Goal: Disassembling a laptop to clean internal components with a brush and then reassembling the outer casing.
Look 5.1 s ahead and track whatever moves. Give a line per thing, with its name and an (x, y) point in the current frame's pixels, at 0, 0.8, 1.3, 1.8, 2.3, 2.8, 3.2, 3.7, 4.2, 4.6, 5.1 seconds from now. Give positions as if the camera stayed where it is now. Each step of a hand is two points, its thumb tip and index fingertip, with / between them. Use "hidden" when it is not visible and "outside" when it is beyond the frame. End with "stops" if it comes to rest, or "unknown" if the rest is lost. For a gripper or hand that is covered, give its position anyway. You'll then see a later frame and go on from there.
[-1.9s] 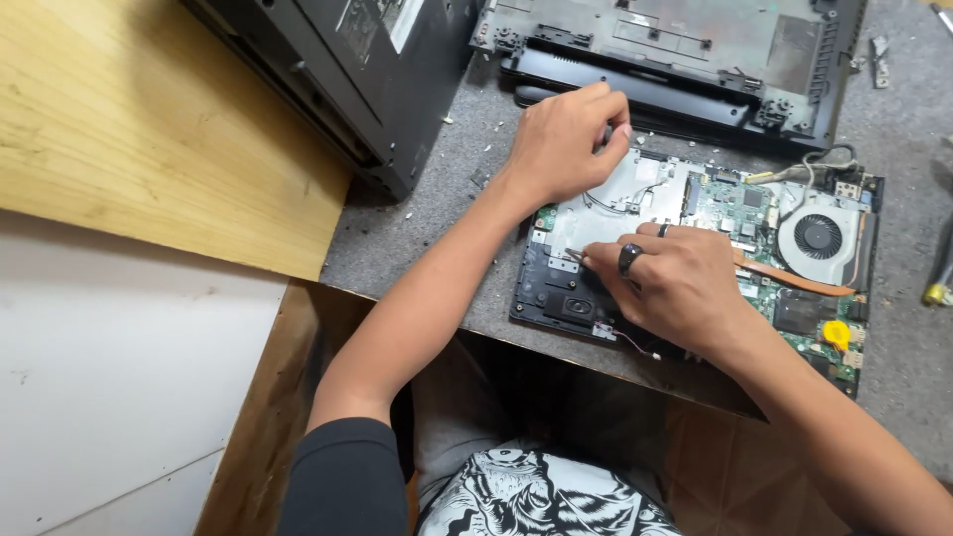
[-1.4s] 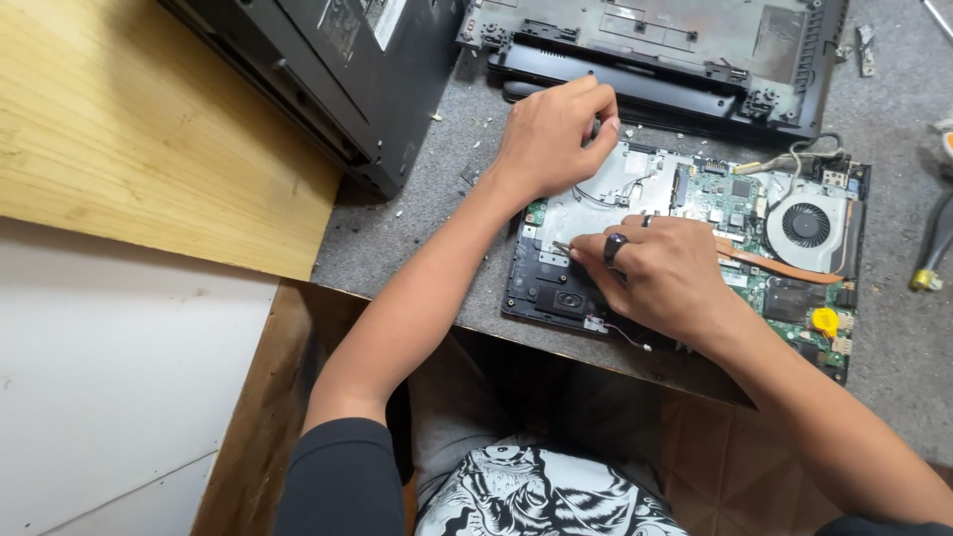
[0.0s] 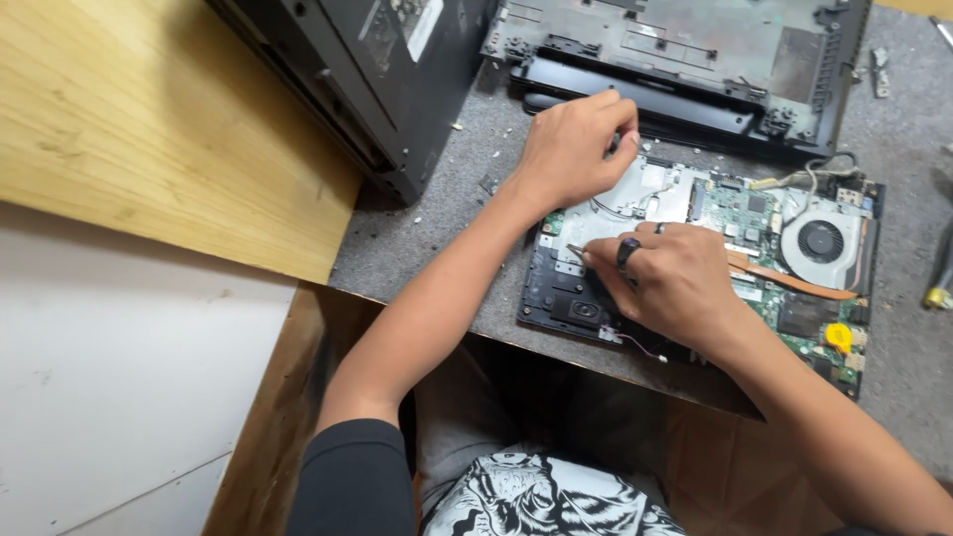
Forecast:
right hand: (592, 253)/(598, 256) (587, 254)/(600, 265) (587, 255)/(607, 270) (585, 256)/(610, 274) (588, 248)/(621, 282) (589, 246)/(631, 286) (587, 250)/(628, 288) (590, 246)/(621, 277) (590, 247)/(638, 290) (593, 236)/(636, 289) (620, 243)/(607, 268)

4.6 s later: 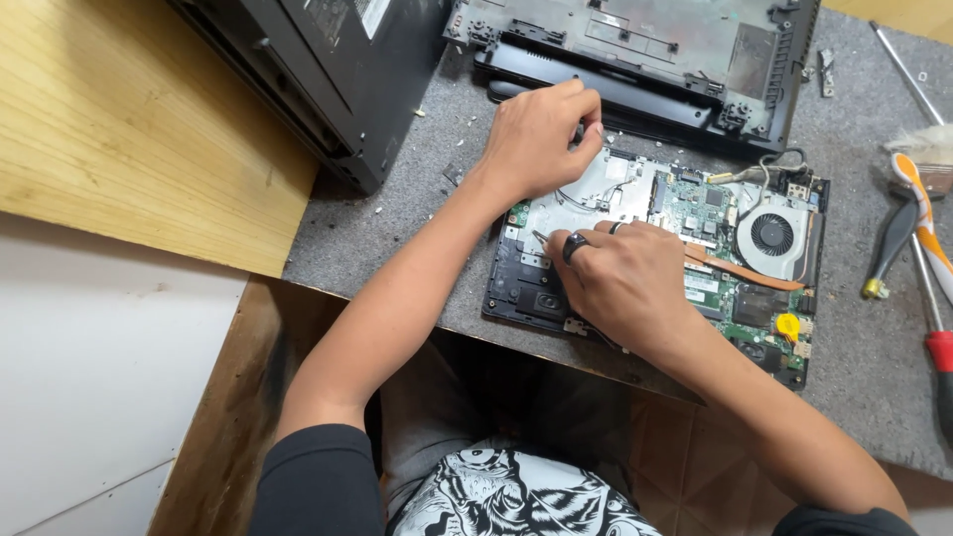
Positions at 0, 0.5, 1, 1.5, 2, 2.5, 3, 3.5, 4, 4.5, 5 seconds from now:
small red-handled screwdriver: (545, 243) (544, 246) (544, 243) (546, 242) (565, 222) (628, 175) (631, 171) (564, 236) (557, 237) stops
left hand: (592, 128)/(585, 135) (590, 129)/(582, 136) (591, 126)/(583, 134) (590, 127)/(583, 134) (591, 128)/(586, 132) (628, 137)/(638, 142) (621, 125)/(615, 140) (616, 135)/(594, 130) (612, 146)/(589, 136) stops
right hand: (558, 229)/(600, 282) (585, 236)/(572, 261) (565, 230)/(574, 265) (591, 235)/(577, 264) (565, 221)/(589, 241) (635, 179)/(630, 173) (639, 174)/(637, 173) (568, 235)/(571, 240) (563, 239)/(579, 245) (565, 235)/(590, 249) (561, 233)/(589, 251)

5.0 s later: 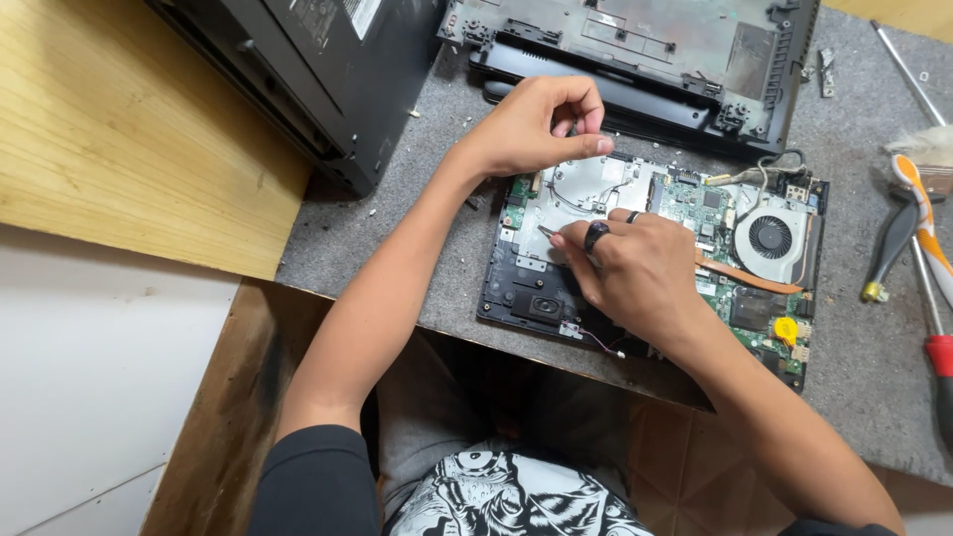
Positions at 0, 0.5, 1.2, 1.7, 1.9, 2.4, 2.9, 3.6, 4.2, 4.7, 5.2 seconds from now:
small red-handled screwdriver: (552, 235) (551, 234) (554, 234) (555, 234) (551, 233) (558, 226) (548, 223) (628, 178) (583, 208) (545, 251) (550, 247)
left hand: (613, 148)/(589, 137) (615, 149)/(588, 139) (613, 151)/(587, 141) (609, 151)/(588, 140) (609, 150)/(587, 140) (611, 148)/(586, 138) (610, 150)/(587, 139) (618, 142)/(619, 153) (600, 123)/(584, 135) (595, 112)/(582, 128) (595, 116)/(581, 131)
right hand: (558, 234)/(586, 252) (557, 233)/(582, 253) (563, 233)/(578, 245) (562, 233)/(583, 250) (557, 233)/(585, 251) (565, 227)/(582, 240) (552, 222)/(576, 240) (617, 175)/(619, 162) (583, 213)/(581, 216) (553, 253)/(557, 253) (556, 248)/(569, 253)

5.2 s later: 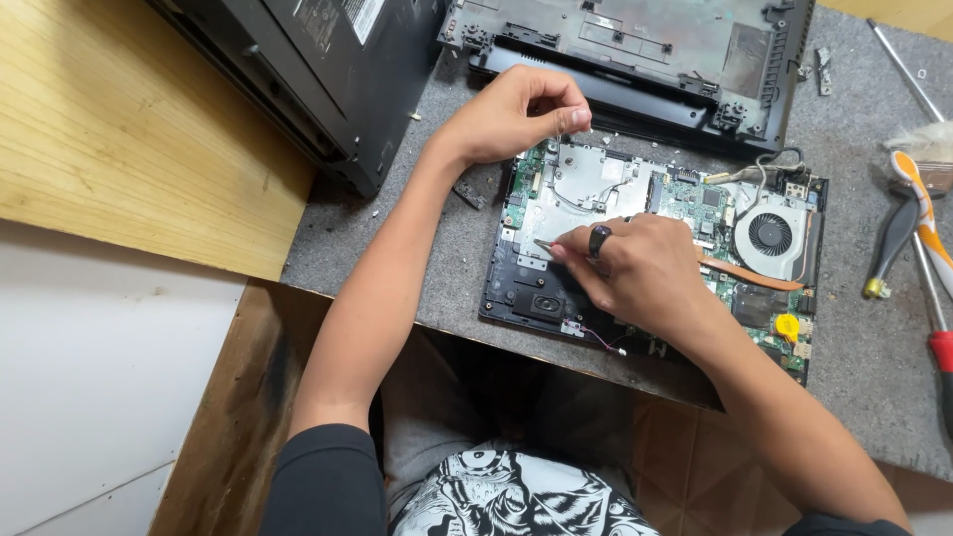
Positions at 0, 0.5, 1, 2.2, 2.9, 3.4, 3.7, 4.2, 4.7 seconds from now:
small red-handled screwdriver: (549, 247) (547, 245) (552, 248) (546, 243) (545, 240) (545, 242) (559, 220) (621, 177) (608, 182)
left hand: (592, 117)/(579, 132) (589, 118)/(578, 132) (592, 122)/(578, 137) (594, 118)/(579, 134) (594, 117)/(579, 132) (595, 117)/(578, 134) (596, 121)/(586, 132) (610, 136)/(614, 141) (605, 114)/(584, 138)
right hand: (556, 248)/(568, 253) (552, 244)/(590, 265) (553, 248)/(597, 272) (548, 242)/(582, 262) (549, 242)/(583, 260) (547, 246)/(583, 261) (560, 221)/(579, 234) (617, 178)/(619, 172) (606, 187)/(609, 180)

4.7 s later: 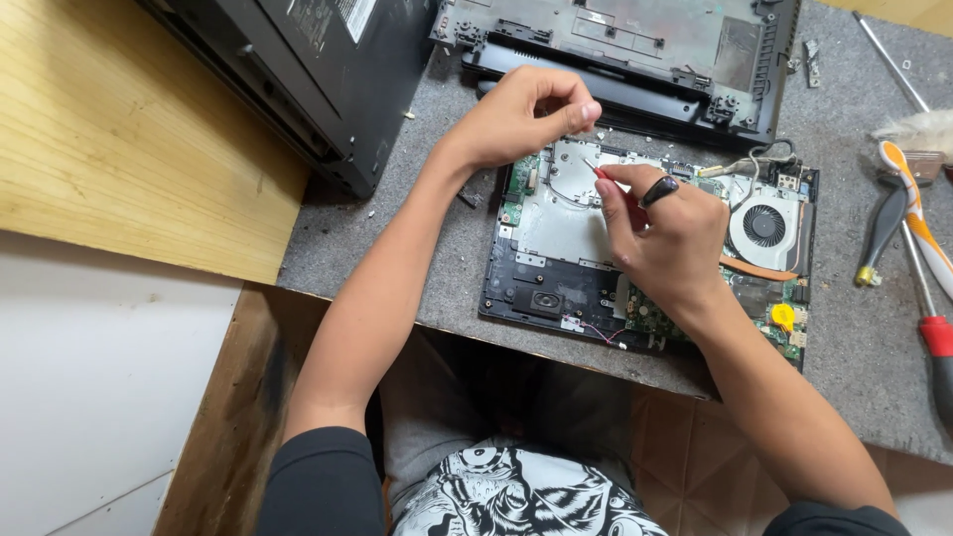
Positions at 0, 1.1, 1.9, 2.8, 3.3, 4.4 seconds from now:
small red-handled screwdriver: (605, 177) (549, 256) (542, 257) (550, 255) (547, 252) (538, 252)
right hand: (602, 182)/(605, 175) (554, 257)/(553, 252) (550, 259)/(568, 264) (555, 256)/(560, 257) (554, 254)/(560, 257) (544, 252)/(578, 269)

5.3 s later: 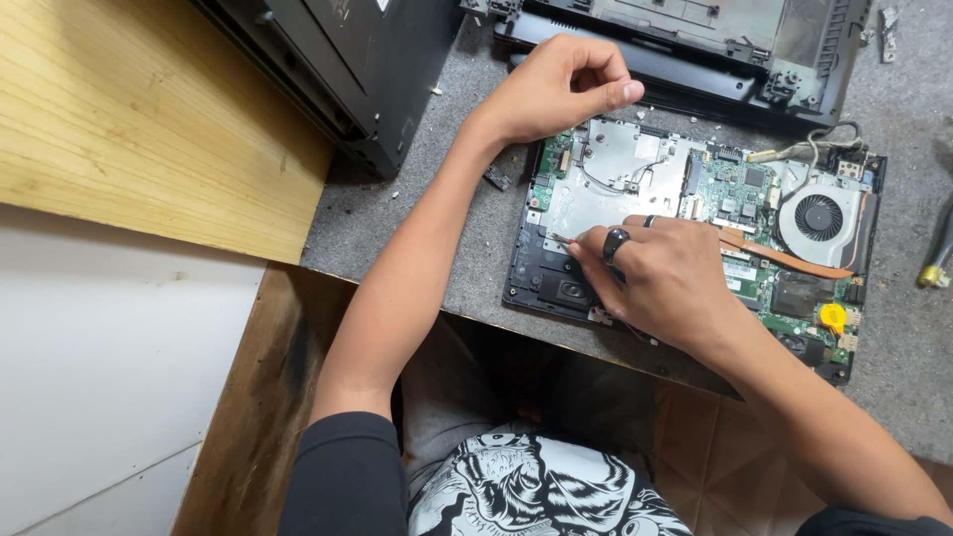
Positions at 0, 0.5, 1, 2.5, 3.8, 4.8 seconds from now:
small red-handled screwdriver: (570, 241) (568, 242) (566, 240) (688, 150) (582, 238) (575, 241)
left hand: (644, 89)/(615, 105) (641, 89)/(614, 106) (642, 90)/(615, 106) (640, 103)/(655, 98) (636, 96)/(634, 91) (635, 82)/(626, 89)
right hand: (573, 241)/(617, 264) (574, 243)/(613, 270) (570, 240)/(606, 265) (683, 143)/(684, 144) (588, 240)/(601, 239) (583, 240)/(608, 252)

